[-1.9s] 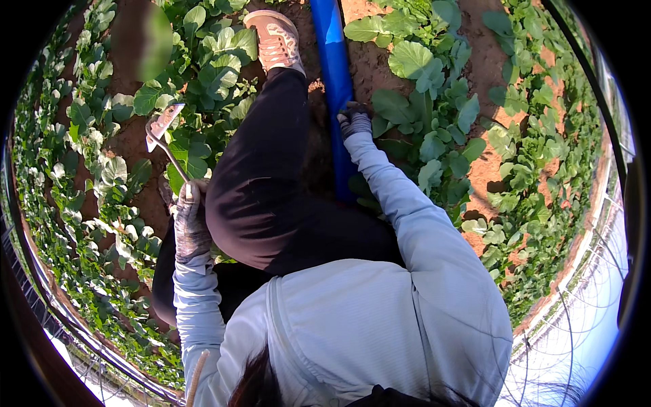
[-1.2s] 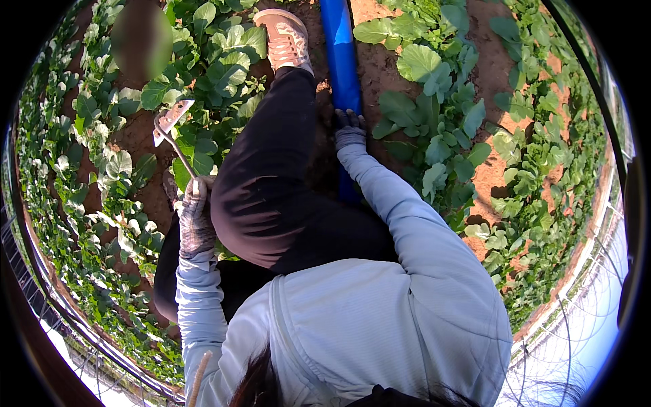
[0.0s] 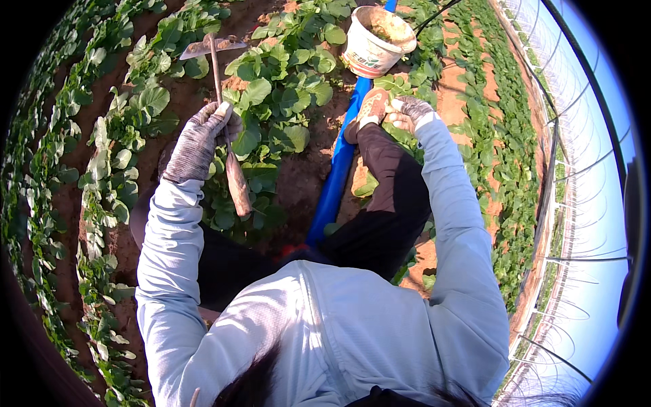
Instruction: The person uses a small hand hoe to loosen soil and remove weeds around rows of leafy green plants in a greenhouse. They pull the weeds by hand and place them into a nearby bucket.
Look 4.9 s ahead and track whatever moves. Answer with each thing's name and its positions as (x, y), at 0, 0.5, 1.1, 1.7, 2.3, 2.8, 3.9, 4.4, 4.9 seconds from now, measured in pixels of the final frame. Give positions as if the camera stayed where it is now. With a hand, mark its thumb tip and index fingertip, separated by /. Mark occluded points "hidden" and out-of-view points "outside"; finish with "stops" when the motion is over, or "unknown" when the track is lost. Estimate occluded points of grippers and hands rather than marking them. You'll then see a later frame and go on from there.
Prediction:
small hand hoe: (219, 92) (221, 81) (228, 84) (240, 90) (247, 107) (248, 102) (248, 108) (244, 110) (250, 108)
handful of small weeds: hidden hidden hidden hidden hidden (329, 86) (329, 86) (299, 123) (309, 134)
left hand: (225, 106)/(233, 114) (227, 90)/(233, 105) (232, 95)/(237, 106) (241, 101)/(247, 114) (243, 123)/(246, 133) (246, 124)/(248, 135) (246, 125)/(247, 136) (243, 130)/(243, 139) (249, 127)/(250, 138)
right hand: (395, 101)/(392, 100) (399, 30)/(395, 32) (298, 134)/(304, 122) (318, 130)/(313, 130) (277, 134)/(277, 132) (316, 103)/(314, 102) (307, 143)/(310, 144) (302, 121)/(313, 121) (311, 126)/(312, 124)

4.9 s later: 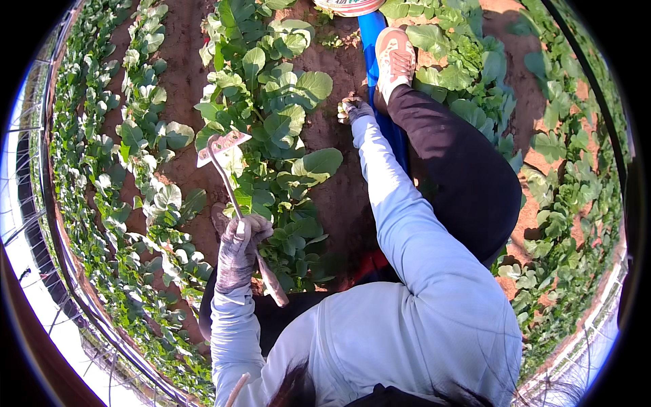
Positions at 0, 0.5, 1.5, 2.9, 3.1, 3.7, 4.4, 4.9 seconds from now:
small hand hoe: (233, 198) (232, 204) (234, 208) (236, 210) (230, 210) (226, 219) (235, 209) (237, 209)
handful of small weeds: (345, 110) (336, 119) hidden (353, 113) (352, 98) hidden hidden hidden
left hand: (244, 224)/(255, 226) (242, 229)/(255, 231) (244, 230)/(256, 234) (243, 232)/(258, 237) (241, 235)/(256, 239) (235, 241)/(251, 243) (244, 233)/(258, 235) (245, 232)/(260, 235)
right hand: (340, 105)/(341, 101) (336, 119)/(340, 112) (340, 118)/(341, 118) (345, 114)/(348, 117) (350, 90)/(350, 91) outside (336, 132)/(340, 126) (357, 119)/(358, 118)

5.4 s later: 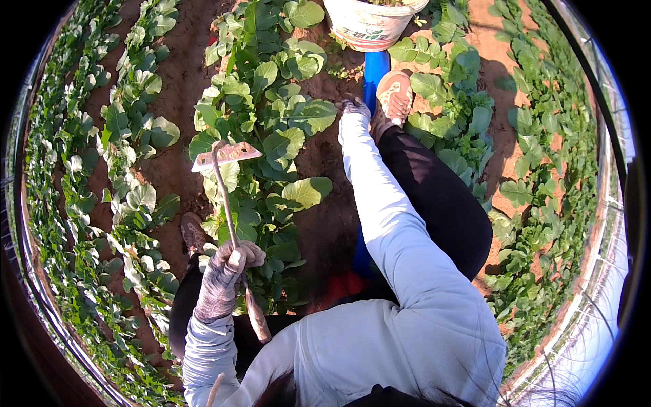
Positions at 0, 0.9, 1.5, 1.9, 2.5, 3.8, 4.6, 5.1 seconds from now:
small hand hoe: (230, 224) (247, 197) (249, 199) (249, 201) (248, 200) (251, 195) stops
handful of small weeds: (339, 71) (339, 71) (339, 71) (339, 71) (319, 63) (320, 59) (324, 85) (330, 59)
left hand: (238, 253)/(250, 258) (257, 229)/(260, 241) (255, 226)/(263, 235) stops
right hand: (342, 101)/(344, 96) (334, 66)/(341, 61) (329, 76)/(332, 73) (331, 66)/(333, 66) (315, 76)/(323, 69) (307, 60)/(315, 64) (332, 68)/(330, 71) (328, 62)/(337, 58)

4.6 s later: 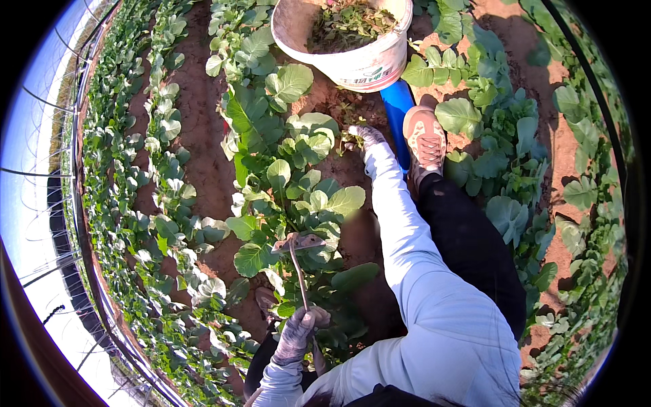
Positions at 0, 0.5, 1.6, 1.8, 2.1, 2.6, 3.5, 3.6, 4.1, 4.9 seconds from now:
small hand hoe: (303, 289) (305, 288) (306, 289) (308, 288) (307, 288) (308, 288) (308, 288) (309, 288) (308, 306) (334, 294)
white plastic bucket: (345, 41) (345, 41) (345, 41) (345, 41) (345, 41) (345, 41) (345, 41) (345, 41) (335, 51) (346, 73)
handful of small weeds: (351, 140) (348, 105) (346, 118) (343, 106) (339, 103) (352, 109) (353, 108) (360, 110) hidden hidden
left hand: (310, 315)/(321, 319) (311, 315)/(321, 320) (313, 313)/(322, 319) (313, 314)/(322, 320) (312, 315)/(322, 321) (314, 317)/(324, 317) (314, 317)/(324, 316) (315, 317)/(325, 317) (314, 337)/(327, 333) (305, 357)/(304, 336)
right hand: (353, 120)/(352, 122) (347, 110)/(356, 100) (350, 108)/(356, 99) (343, 109)/(353, 95) (341, 108)/(351, 100) (360, 93)/(358, 92) (364, 94)/(362, 93) (367, 96)/(363, 95) (341, 2)/(332, 3) (344, 325)/(336, 318)

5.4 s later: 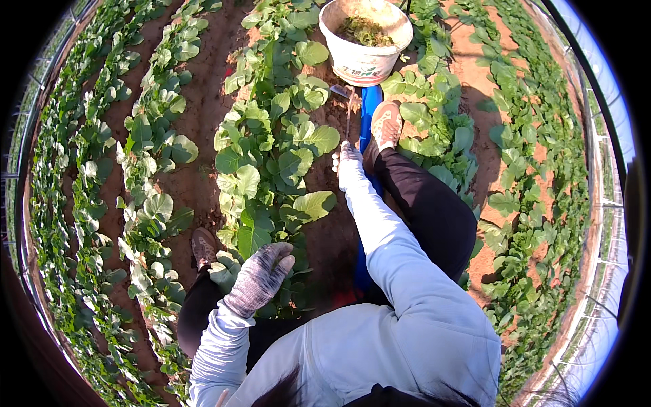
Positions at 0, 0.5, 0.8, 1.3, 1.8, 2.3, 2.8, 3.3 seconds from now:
small hand hoe: (348, 127) (349, 127) (352, 137) (342, 148) (344, 145) (345, 172) (347, 185) (344, 176)
left hand: (291, 262)/(288, 249) (293, 263)/(290, 251) (296, 266)/(293, 253) (295, 269)/(293, 257) (299, 276)/(298, 263) (302, 275)/(300, 263) (304, 274)/(301, 263) (307, 278)/(302, 266)
right hand: (344, 142)/(342, 147) (344, 141)/(340, 147) (348, 153)/(344, 157) (342, 164)/(339, 174) (341, 161)/(332, 170) (342, 186)/(335, 198) (345, 199)/(335, 211) (344, 189)/(331, 202)

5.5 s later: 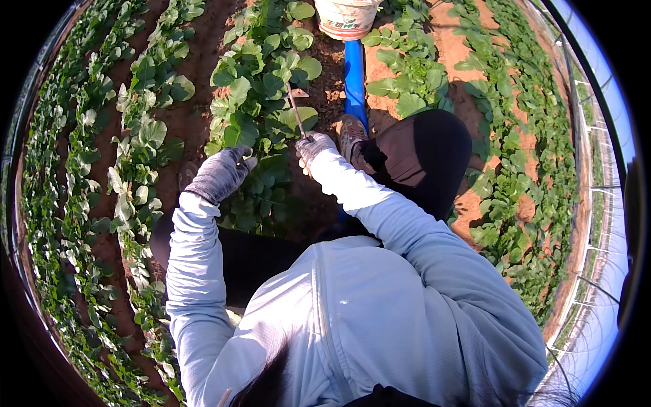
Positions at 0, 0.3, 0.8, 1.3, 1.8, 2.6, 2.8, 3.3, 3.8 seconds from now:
small hand hoe: (298, 119) (309, 115) (328, 93) (331, 124) (328, 143) (333, 157) (319, 150) (321, 150) (318, 175)
left hand: (253, 161)/(246, 152) (255, 168)/(248, 158) (261, 182)/(255, 170) (267, 186)/(262, 172) (269, 181)/(261, 169) (295, 191)/(286, 185) (309, 196)/(303, 193) (317, 186)/(314, 191) (312, 210)/(308, 217)
right hand: (297, 141)/(297, 141) (306, 130)/(305, 134) (322, 106)/(319, 107) (332, 133)/(328, 138) (330, 150)/(325, 161) (333, 169)/(327, 178) (315, 163)/(310, 168) (314, 179)/(317, 178) (310, 202)/(310, 199)

